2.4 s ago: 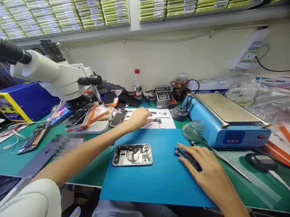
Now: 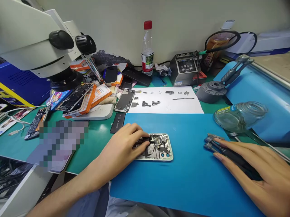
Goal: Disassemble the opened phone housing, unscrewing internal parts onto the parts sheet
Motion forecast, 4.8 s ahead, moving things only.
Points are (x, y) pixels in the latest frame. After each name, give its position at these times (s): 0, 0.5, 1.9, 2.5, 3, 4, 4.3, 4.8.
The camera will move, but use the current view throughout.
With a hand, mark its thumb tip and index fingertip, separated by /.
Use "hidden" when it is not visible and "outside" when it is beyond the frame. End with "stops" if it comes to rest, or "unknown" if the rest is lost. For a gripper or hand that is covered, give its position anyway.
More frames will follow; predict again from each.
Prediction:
phone logic board: (150, 140) (151, 139) (154, 139) (149, 137) (141, 137) stops
left hand: (147, 140)/(150, 138) (148, 139)/(150, 138) (149, 138)/(153, 135) (138, 134)/(140, 132) (132, 139)/(134, 140) (128, 138)/(132, 135) stops
right hand: (218, 155)/(214, 139) (219, 156)/(214, 140) (181, 146)/(177, 134) (183, 146)/(177, 135) (150, 139)/(147, 130) stops

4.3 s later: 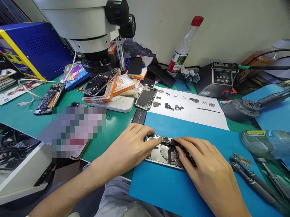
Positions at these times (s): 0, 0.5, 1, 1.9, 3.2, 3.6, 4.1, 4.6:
phone logic board: (168, 142) (169, 141) (169, 142) (182, 147) (177, 145) stops
left hand: (150, 142)/(161, 140) (150, 141)/(160, 139) (153, 142)/(159, 139) (171, 152)/(176, 145) (176, 168)/(187, 166) (180, 169)/(185, 166) (180, 177)/(188, 170) (181, 172)/(187, 169)
right hand: (180, 149)/(177, 139) (178, 148)/(176, 138) (179, 148)/(174, 139) (208, 161)/(204, 153) (216, 177)/(201, 170) (214, 174)/(199, 168) (214, 173)/(199, 166) (212, 172)/(197, 162)

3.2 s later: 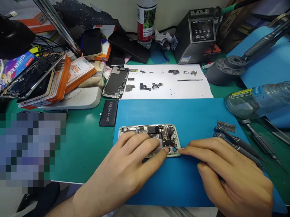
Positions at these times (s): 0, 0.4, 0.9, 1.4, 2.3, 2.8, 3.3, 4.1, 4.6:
left hand: (154, 158)/(167, 151) (156, 160)/(165, 151) (158, 167)/(169, 155) (158, 161)/(167, 154) (151, 143)/(151, 130) (145, 138)/(150, 130) (145, 138)/(150, 129) (143, 138)/(149, 127) (141, 141)/(148, 129)
right hand: (199, 155)/(182, 152) (197, 152)/(180, 150) (196, 152)/(179, 148) (194, 151)/(177, 144) (192, 150)/(174, 142) (186, 151)/(171, 144) (179, 150)/(168, 143) (183, 151)/(169, 143) (178, 151)/(165, 144)

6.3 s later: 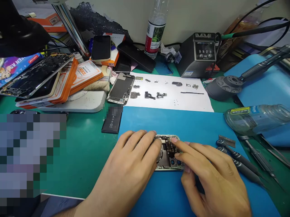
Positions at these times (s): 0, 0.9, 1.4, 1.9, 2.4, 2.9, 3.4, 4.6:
phone logic board: (167, 142) (160, 140) (162, 141) (162, 140) (165, 143) (165, 144) (167, 145) (158, 141)
left hand: (157, 150)/(162, 142) (153, 152)/(163, 140) (152, 151)/(163, 141) (154, 150)/(163, 140) (153, 148)/(162, 136) (155, 153)/(163, 141) (157, 161)/(165, 144) (185, 202)/(169, 154)

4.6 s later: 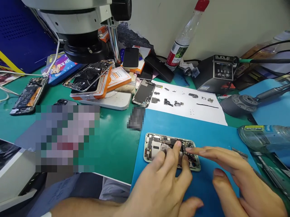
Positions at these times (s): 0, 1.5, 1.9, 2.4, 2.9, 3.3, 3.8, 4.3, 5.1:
phone logic board: (177, 143) (172, 141) (171, 140) (169, 140) (171, 140) (174, 141) (174, 143) (172, 143) (177, 148)
left hand: (200, 200)/(186, 157) (208, 193)/(187, 159) (209, 193)/(188, 161) (201, 185)/(183, 171) (207, 195)/(184, 165) (210, 201)/(188, 159) (202, 189)/(187, 159) (199, 184)/(187, 162) (198, 183)/(187, 159)
right hand: (213, 169)/(198, 153) (191, 148)/(179, 145) (188, 149)/(174, 145) (183, 153)/(168, 144) (186, 155)/(169, 146) (168, 132)/(165, 131) (163, 131)/(165, 135) (162, 132)/(168, 138) (166, 134)/(167, 139)

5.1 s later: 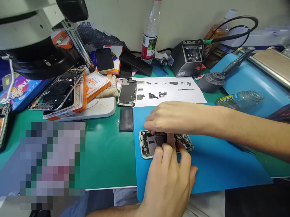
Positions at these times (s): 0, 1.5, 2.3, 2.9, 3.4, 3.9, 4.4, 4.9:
phone logic board: (170, 136) (165, 132) stops
dark grey precision screwdriver: hidden (248, 128) (209, 95) (198, 134) (193, 132) (207, 130) (177, 119) (166, 117)
left hand: (194, 161)/(181, 142) (181, 154)/(183, 139) (171, 150)/(182, 140) (166, 146)/(179, 137) (165, 145)/(179, 138) (175, 150)/(179, 137) (174, 151)/(177, 135) (172, 149)/(174, 139)
right hand: (158, 126)/(159, 131) (240, 121)/(235, 122) (202, 93)/(200, 95) (204, 128)/(197, 110) (196, 130)/(194, 111) (207, 126)/(212, 105) (164, 125)/(173, 103) (161, 125)/(166, 102)

